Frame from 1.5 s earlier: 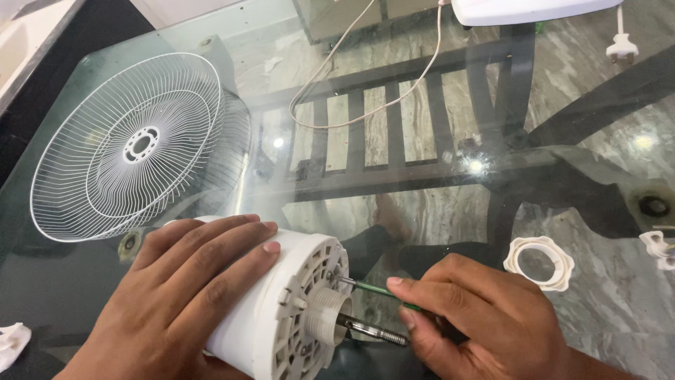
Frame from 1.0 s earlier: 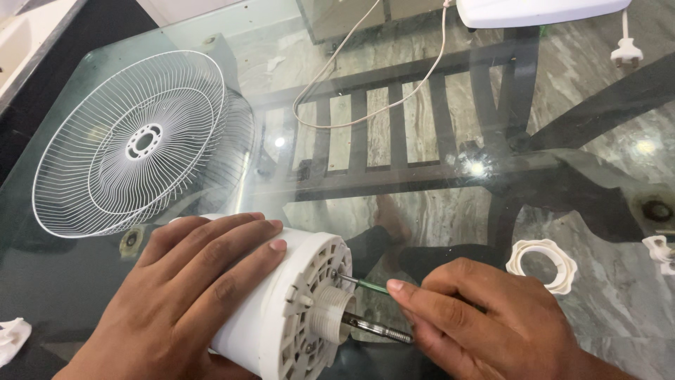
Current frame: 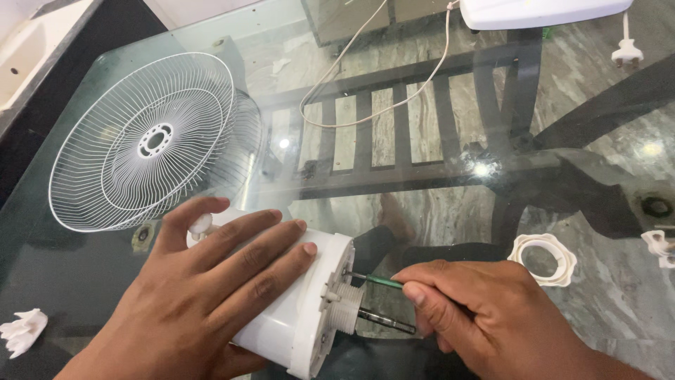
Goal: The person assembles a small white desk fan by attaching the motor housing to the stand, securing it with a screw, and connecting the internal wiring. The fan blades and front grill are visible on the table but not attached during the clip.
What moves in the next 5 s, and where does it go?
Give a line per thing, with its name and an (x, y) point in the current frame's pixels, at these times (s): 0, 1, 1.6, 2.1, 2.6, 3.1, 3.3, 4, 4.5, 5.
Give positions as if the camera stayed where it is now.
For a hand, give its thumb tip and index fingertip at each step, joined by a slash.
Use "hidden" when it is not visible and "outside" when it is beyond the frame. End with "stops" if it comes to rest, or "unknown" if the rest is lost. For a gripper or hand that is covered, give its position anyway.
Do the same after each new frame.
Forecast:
white fan motor housing: (283, 293) (273, 288) (273, 287) (274, 285) (273, 286) (273, 284) (272, 285) (273, 284) (272, 285) (278, 287)
green screwdriver: (395, 284) (414, 299) (402, 281) (409, 283) (415, 284) (416, 285) (413, 284) (399, 280) (411, 287) (418, 284)
left hand: (293, 368)/(309, 249) (285, 360)/(295, 238) (287, 347)/(295, 237) (280, 341)/(294, 238) (283, 342)/(294, 239) (283, 345)/(294, 239) (284, 342)/(295, 239) (286, 345)/(292, 236) (282, 344)/(293, 235) (279, 342)/(301, 240)
right hand: (410, 292)/(397, 284) (409, 310)/(412, 282) (412, 294)/(407, 272) (410, 300)/(414, 277) (411, 302)/(414, 274) (417, 306)/(419, 276) (410, 305)/(410, 272) (408, 293)/(411, 285) (407, 307)/(406, 282) (416, 299)/(418, 273)

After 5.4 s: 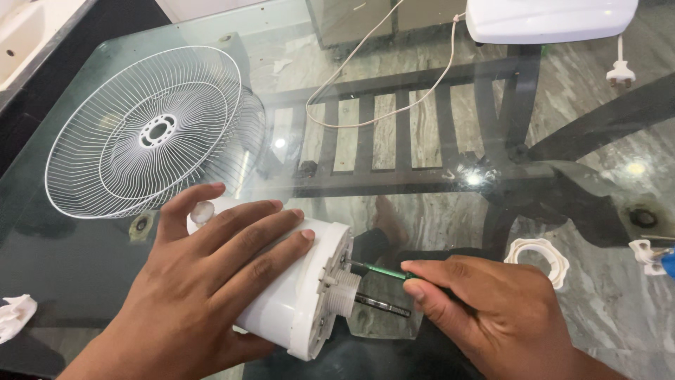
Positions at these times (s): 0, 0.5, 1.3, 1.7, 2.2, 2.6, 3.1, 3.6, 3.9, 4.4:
white fan motor housing: (283, 281) (279, 279) (278, 283) (279, 284) (277, 279) (275, 281) (270, 277) (263, 274) (301, 278) (322, 267)
green screwdriver: (405, 277) (415, 281) (411, 276) (416, 284) (402, 275) (415, 281) (402, 270) (410, 246) (426, 233) (409, 229)
left hand: (286, 343)/(309, 238) (283, 338)/(305, 231) (288, 343)/(304, 238) (283, 342)/(307, 237) (287, 339)/(304, 231) (284, 338)/(302, 233) (281, 332)/(293, 229) (267, 328)/(234, 217) (309, 331)/(269, 221) (326, 318)/(296, 215)
right hand: (415, 292)/(414, 267) (415, 299)/(419, 274) (411, 289)/(407, 274) (412, 298)/(413, 272) (416, 276)/(410, 273) (414, 298)/(425, 274) (415, 268)/(405, 275) (415, 255)/(415, 244) (427, 249)/(423, 219) (380, 322)/(394, 227)

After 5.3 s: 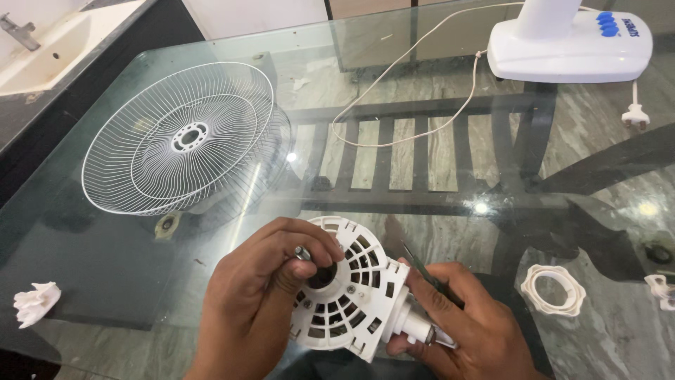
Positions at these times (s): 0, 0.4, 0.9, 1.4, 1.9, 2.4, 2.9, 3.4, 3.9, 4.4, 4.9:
white fan motor housing: (337, 293) (334, 294) (340, 293) (335, 290) (319, 263) (305, 271) (331, 300) (338, 286) stops
green screwdriver: (424, 271) (427, 287) (430, 285) (427, 288) (447, 272) (466, 241) (364, 212) (359, 210) (359, 205) (379, 188) (384, 209)
left hand: (317, 254)/(321, 266) (305, 248)/(315, 267) (318, 252)/(323, 270) (311, 241)/(319, 262) (276, 195)/(289, 212) (258, 203)/(273, 219) (316, 282)/(337, 267) (283, 216)/(301, 193) (281, 210)/(300, 194) (312, 215)/(329, 200) (249, 300)/(360, 203)
right hand: (399, 342)/(405, 272) (399, 344)/(400, 277) (405, 341)/(403, 275) (402, 348)/(402, 280) (413, 353)/(428, 262) (441, 281)/(435, 252) (375, 285)/(380, 268) (374, 279)/(387, 260) (365, 261)/(379, 251) (379, 255)/(409, 233) (384, 332)/(372, 226)

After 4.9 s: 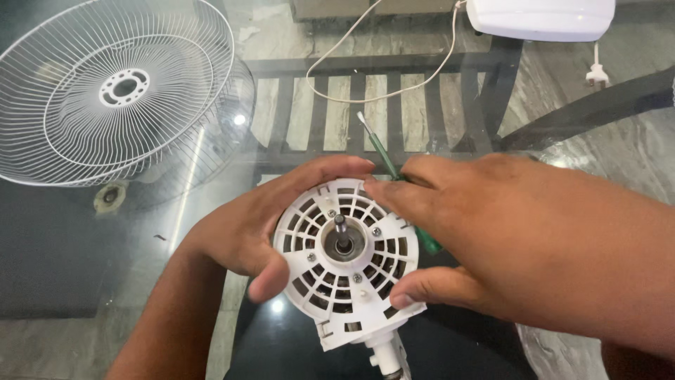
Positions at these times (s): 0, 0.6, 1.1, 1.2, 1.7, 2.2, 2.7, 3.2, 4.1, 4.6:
white fan motor housing: (346, 262) (356, 247) (344, 211) (351, 203) stops
green screwdriver: (393, 172) (405, 193) (404, 160) (435, 131) (437, 106) (420, 105) (415, 111) (417, 106) (417, 101) (409, 102)
left hand: (256, 288)/(362, 165) (286, 299)/(356, 162) (280, 230)/(318, 126) (264, 224)/(312, 124) (311, 105)/(326, 22) (407, 91)/(469, 34) (430, 99)/(437, 57) (439, 117)/(429, 78) (429, 116)/(418, 74) (421, 114)/(416, 72)
right hand: (399, 306)/(375, 191) (394, 303)/(376, 167) (376, 247)/(373, 128) (449, 160)/(426, 104) (403, 139)/(381, 120) (396, 155)/(398, 129) (398, 164)/(391, 140) (403, 170)/(396, 144) (411, 170)/(402, 140) (406, 173)/(401, 140)

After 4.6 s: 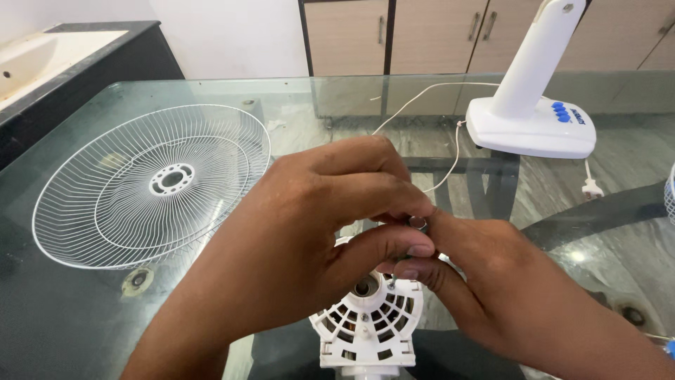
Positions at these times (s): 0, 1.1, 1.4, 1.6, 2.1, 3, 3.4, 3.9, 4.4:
green screwdriver: (416, 226) (417, 229) (416, 231) (409, 233) (401, 242) (414, 243) (407, 252) (413, 236) (404, 245)
left hand: (427, 249)/(422, 216) (435, 261)/(424, 220) (439, 266)/(405, 230) (422, 248)/(416, 229) (374, 235)/(432, 223) (404, 259)/(435, 226) (387, 245)/(437, 244) (423, 266)/(441, 230) (379, 237)/(435, 231)
right hand: (415, 278)/(408, 249) (407, 274)/(397, 239) (412, 272)/(395, 239) (393, 278)/(381, 223) (396, 270)/(380, 244) (393, 285)/(407, 264) (397, 280)/(383, 252) (378, 284)/(393, 250) (391, 279)/(380, 249)

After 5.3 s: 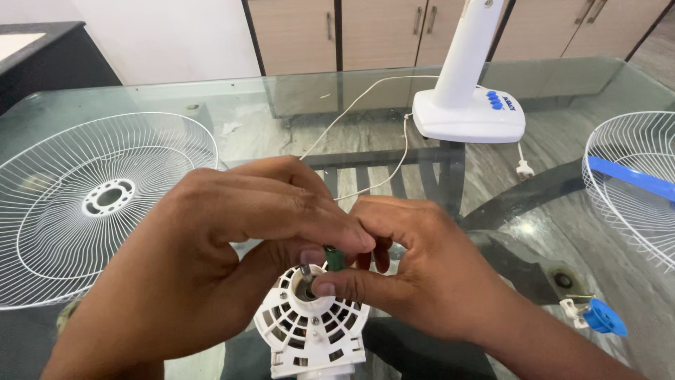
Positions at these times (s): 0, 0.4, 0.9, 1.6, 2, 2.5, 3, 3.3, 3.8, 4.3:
green screwdriver: (334, 259) (338, 243) (333, 260) (346, 259) (340, 258) (345, 234) (338, 242) (332, 246) (338, 244) (335, 270)
left hand: (330, 266)/(361, 240) (353, 272)/(362, 232) (343, 288)/(360, 248) (341, 280)/(365, 243) (346, 272)/(352, 246) (346, 263)/(355, 233) (330, 271)/(350, 229) (326, 262)/(335, 236) (333, 272)/(347, 242) (297, 269)/(358, 260)
right hand: (320, 294)/(344, 267) (309, 299)/(340, 250) (332, 292)/(334, 269) (325, 295)/(327, 262) (336, 294)/(334, 275) (323, 285)/(341, 247) (328, 282)/(342, 244) (330, 286)/(335, 253) (321, 280)/(329, 244) (327, 308)/(327, 279)

